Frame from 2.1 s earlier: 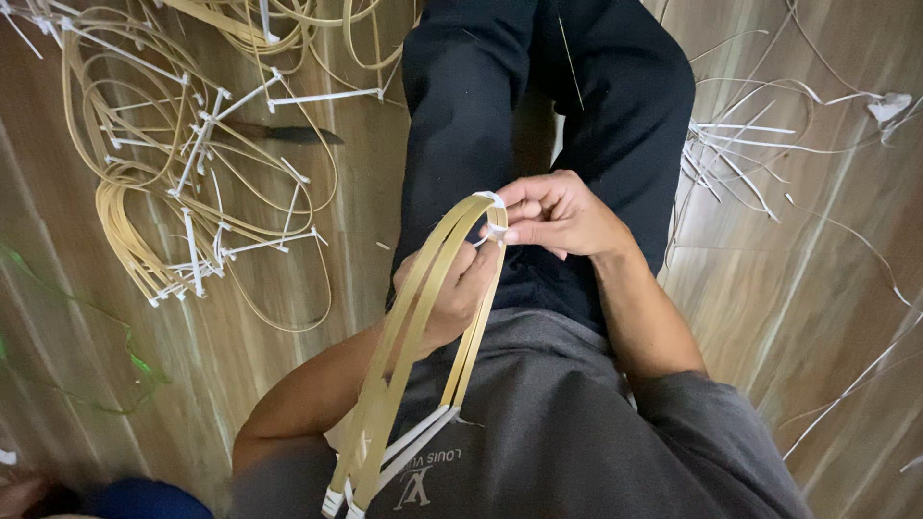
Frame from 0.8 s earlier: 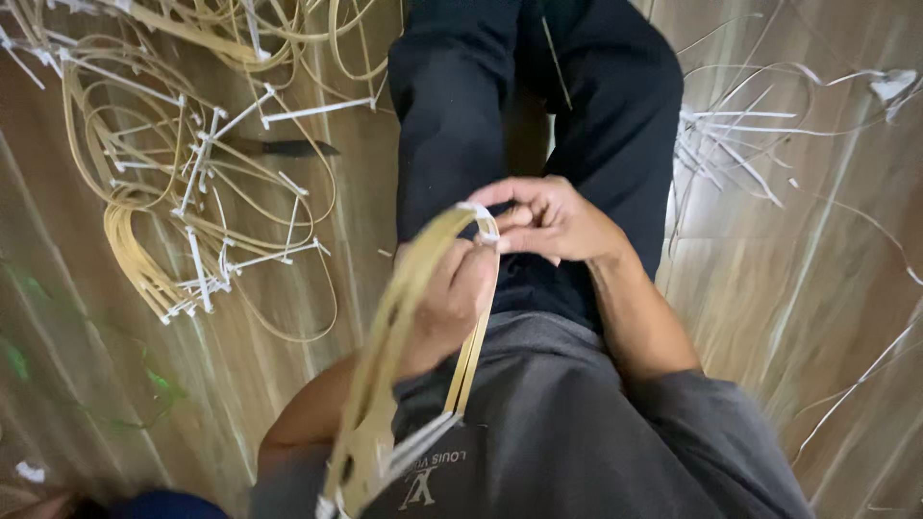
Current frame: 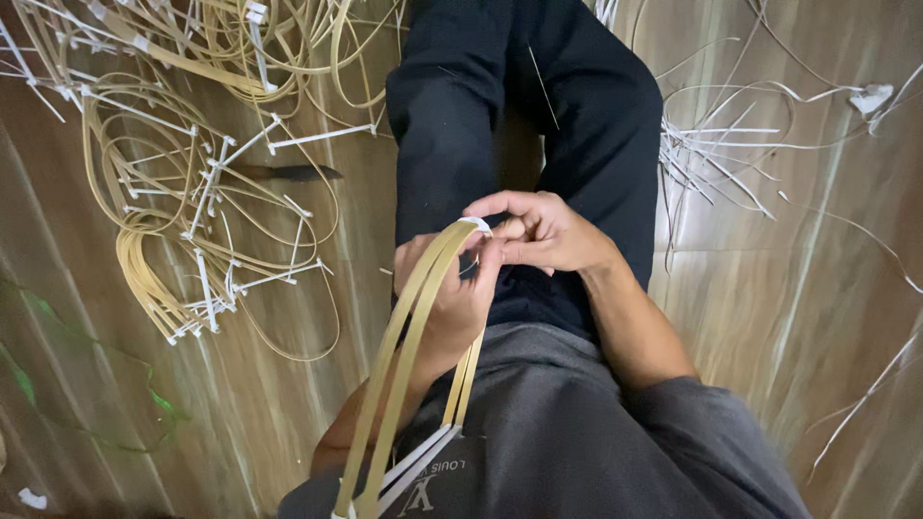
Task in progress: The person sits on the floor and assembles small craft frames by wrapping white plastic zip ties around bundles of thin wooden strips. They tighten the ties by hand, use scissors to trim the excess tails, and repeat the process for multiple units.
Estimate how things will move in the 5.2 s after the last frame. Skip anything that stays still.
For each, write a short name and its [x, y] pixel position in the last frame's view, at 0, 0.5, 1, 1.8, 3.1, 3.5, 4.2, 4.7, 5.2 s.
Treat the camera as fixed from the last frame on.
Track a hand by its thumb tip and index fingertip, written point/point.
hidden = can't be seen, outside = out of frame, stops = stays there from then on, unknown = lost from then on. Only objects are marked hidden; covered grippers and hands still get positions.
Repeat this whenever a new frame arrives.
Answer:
looped wooden strip frame with white crossbars: [408, 360] [416, 360] [426, 366] [428, 369] [167, 159] [217, 131] [251, 161] [254, 152] [255, 144]
black scissors: hidden hidden hidden hidden hidden hidden hidden [670, 194] [297, 251]
white plastic tie strip: [482, 245] [469, 249] [380, 190] [474, 301] [143, 148] [309, 89] [308, 95] [341, 134] [352, 149]
left hand: [497, 243]/[479, 231] [378, 203]/[376, 204] [437, 223]/[438, 219] [433, 258]/[431, 242] [118, 235]/[135, 248] [241, 202]/[240, 202] [253, 206]/[230, 180] [221, 206]/[230, 202] [203, 232]/[221, 219]
right hand: [493, 254]/[468, 212] [490, 253]/[467, 214] [476, 256]/[453, 211] [477, 263]/[445, 231] [606, 277]/[604, 280] [602, 291]/[604, 294] [614, 295]/[622, 298] [605, 217]/[610, 222] [338, 271]/[331, 236]

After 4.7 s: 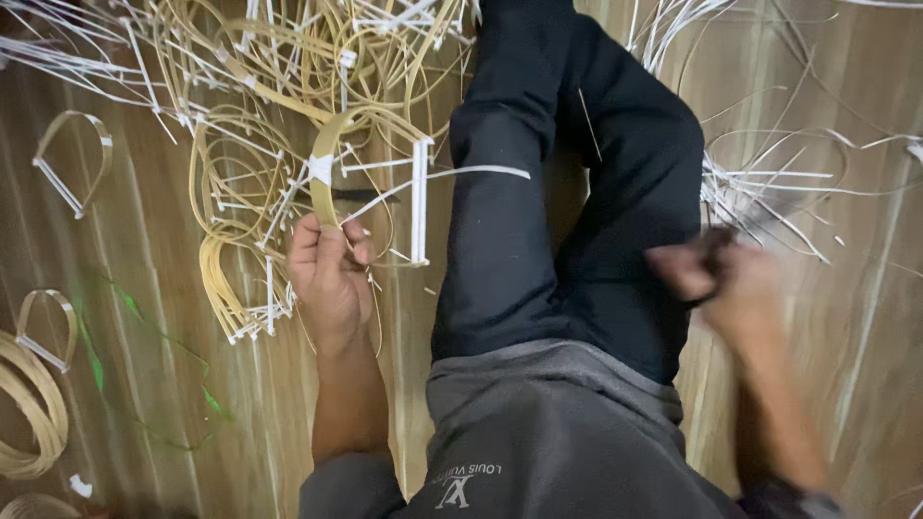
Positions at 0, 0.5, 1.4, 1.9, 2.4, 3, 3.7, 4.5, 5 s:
looped wooden strip frame with white crossbars: [361, 185] [367, 179] [393, 260] [445, 179] [612, 371] [596, 331] [579, 324] [547, 303] [459, 170]
black scissors: [728, 245] [390, 265] [496, 239] [566, 197] [738, 293] [657, 349] [667, 358] hidden hidden
white plastic tie strip: hidden hidden hidden hidden hidden hidden hidden [805, 236] [637, 98]
left hand: [330, 226]/[336, 223] [319, 244]/[333, 235] [348, 242]/[352, 236] [478, 303]/[460, 298] [524, 390]/[528, 391] [533, 355]/[547, 363] [516, 345]/[525, 358] [460, 324]/[475, 324] [400, 243]/[418, 254]
right hand: [663, 263]/[668, 269] [414, 288]/[413, 257] [457, 277]/[471, 239] [476, 260]/[500, 241] [710, 293]/[722, 287] [651, 353]/[653, 349] [732, 259]/[745, 253] [815, 223]/[809, 230] [695, 225]/[676, 221]

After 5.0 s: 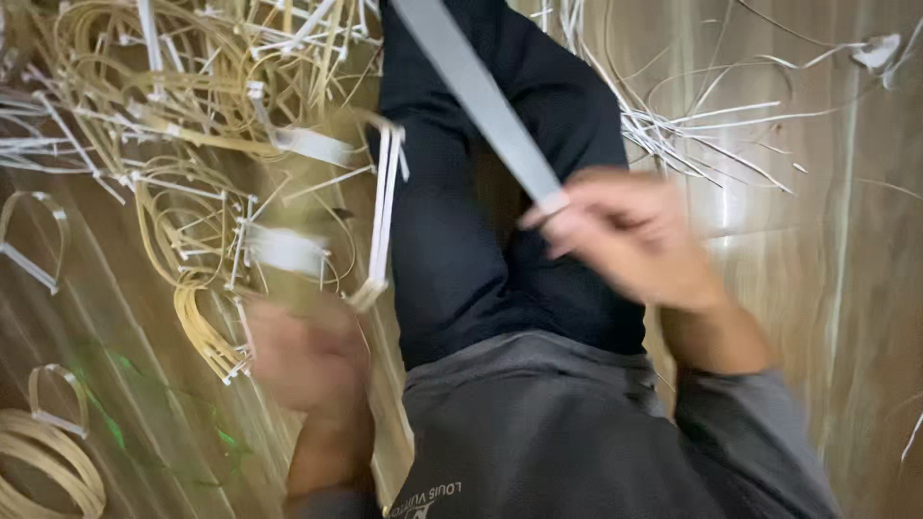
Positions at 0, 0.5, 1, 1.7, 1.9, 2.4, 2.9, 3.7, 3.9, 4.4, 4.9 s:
looped wooden strip frame with white crossbars: [317, 216] [283, 187] [296, 193] [254, 208] [323, 194] [292, 203] [307, 210] [377, 217] [385, 221] [409, 227] [413, 222]
white plastic tie strip: [476, 94] [294, 166] [377, 132] [352, 127] [345, 370] [322, 283] [428, 252] [405, 293] [406, 294] [406, 305] [409, 297]
left hand: [271, 314]/[296, 318] [203, 253]/[234, 253] [226, 265]/[268, 262] [248, 308]/[279, 309] [304, 273]/[323, 271] [286, 274]/[304, 288] [304, 284]/[324, 290] [377, 287]/[381, 286] [385, 286]/[387, 287] [382, 293]/[392, 298] [374, 279]/[391, 298]
right hand: [572, 217]/[555, 215] [382, 255]/[375, 253] [389, 252]/[383, 252] [421, 275]/[398, 276] [417, 352]/[401, 361] [455, 302]/[452, 309] [542, 231]/[541, 208] [424, 301]/[431, 299] [425, 302]/[432, 297] [422, 317]/[429, 300] [428, 332]/[436, 321]

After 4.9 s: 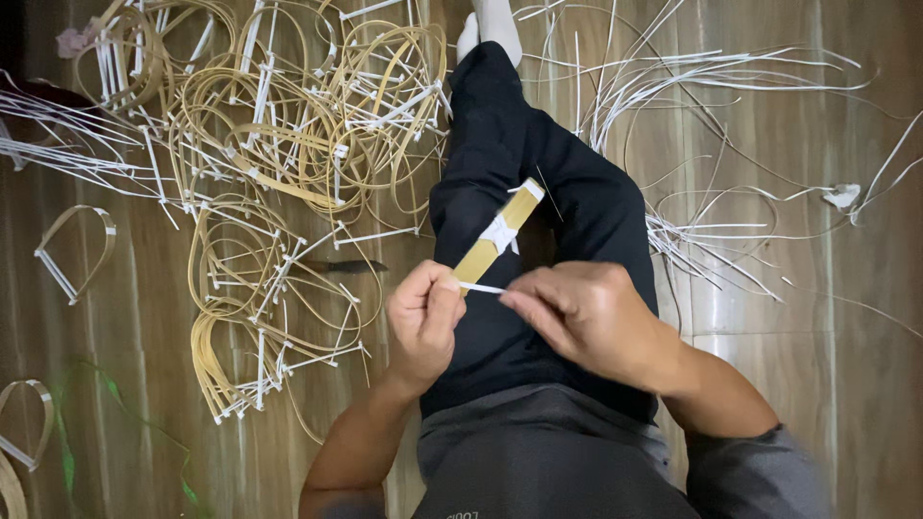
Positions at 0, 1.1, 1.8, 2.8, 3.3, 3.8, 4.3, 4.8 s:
looped wooden strip frame with white crossbars: [493, 238] [554, 289] [506, 210] [412, 175] [509, 232] [540, 255] [446, 184] [478, 193]
white plastic tie strip: [485, 288] [488, 279] [462, 346] [457, 191] [488, 284] [489, 279] [492, 347] [517, 294]
left hand: [450, 277]/[458, 297] [493, 301]/[507, 318] [469, 249]/[477, 268] [389, 228]/[400, 246] [472, 282]/[476, 300] [499, 304]/[504, 308] [473, 251]/[469, 253] [439, 241]/[441, 263]
right hand: [506, 307]/[513, 300] [486, 277]/[483, 259] [495, 326]/[486, 310] [604, 345]/[593, 293] [513, 280]/[508, 281] [494, 270]/[489, 252] [502, 328]/[492, 307] [526, 301]/[517, 281]

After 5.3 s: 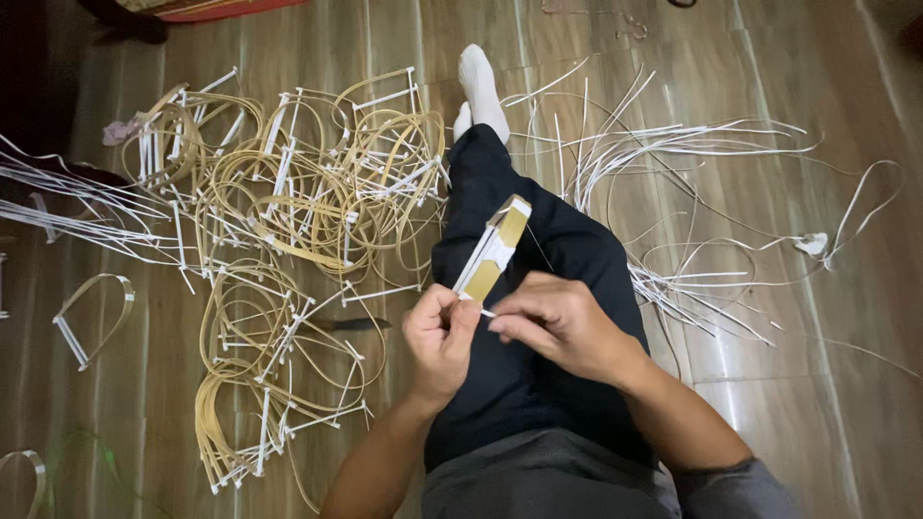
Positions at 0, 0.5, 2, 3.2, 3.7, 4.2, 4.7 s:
looped wooden strip frame with white crossbars: [490, 252] [560, 321] [418, 238] [558, 300] [447, 244] [361, 245] [367, 242]
white plastic tie strip: [487, 313] [488, 313] [480, 337] [480, 302] [432, 306] [438, 317] [471, 312]
left hand: [470, 301]/[463, 320] [503, 338]/[513, 352] [464, 298]/[456, 305] [499, 332]/[509, 348] [478, 299]/[484, 295] [402, 283]/[408, 283] [441, 290]/[436, 279]
right hand: [503, 330]/[500, 313] [478, 294]/[480, 284] [491, 326]/[482, 318] [466, 291]/[465, 282] [497, 315]/[489, 278] [511, 294]/[501, 283] [462, 311]/[477, 322]

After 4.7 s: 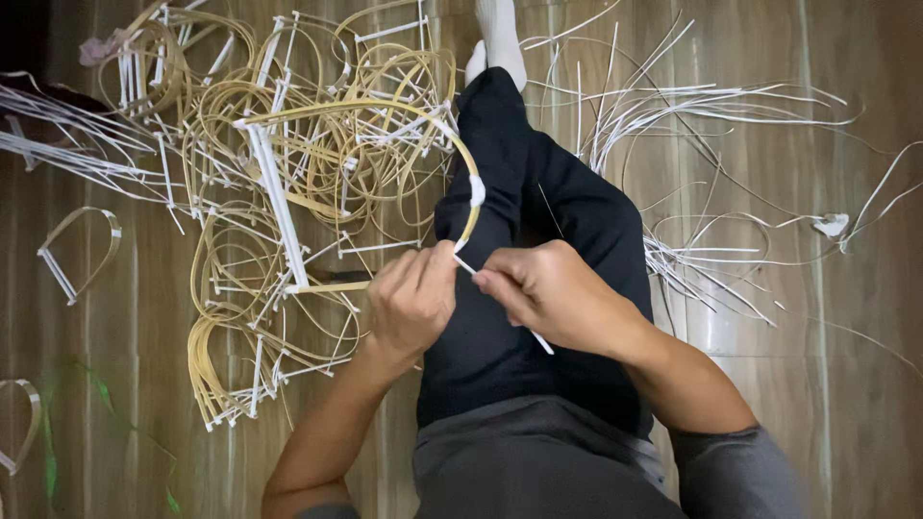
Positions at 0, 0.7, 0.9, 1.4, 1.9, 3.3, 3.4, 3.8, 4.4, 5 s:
looped wooden strip frame with white crossbars: [375, 195] [390, 203] [457, 217] [480, 230] [482, 227] [492, 424] [491, 431] [483, 430] [458, 422] [442, 424]
white plastic tie strip: [483, 281] [483, 287] [478, 283] [463, 268] [450, 263] [508, 317] [503, 317] [502, 317] [494, 314] [483, 317]
left hand: [452, 254]/[448, 242] [467, 267]/[452, 272] [459, 282]/[453, 293] [467, 287]/[453, 266] [441, 263]/[429, 249] [481, 318]/[478, 298] [482, 326]/[479, 311] [494, 347]/[489, 331] [496, 345]/[493, 326] [495, 333]/[496, 320]
right hand: [475, 281]/[489, 293] [496, 302]/[519, 315] [491, 291]/[516, 306] [473, 277]/[494, 293] [472, 288]/[475, 288] [511, 312]/[500, 305] [508, 313]/[498, 307] [511, 318]/[499, 305] [516, 323]/[501, 302] [512, 326]/[496, 304]

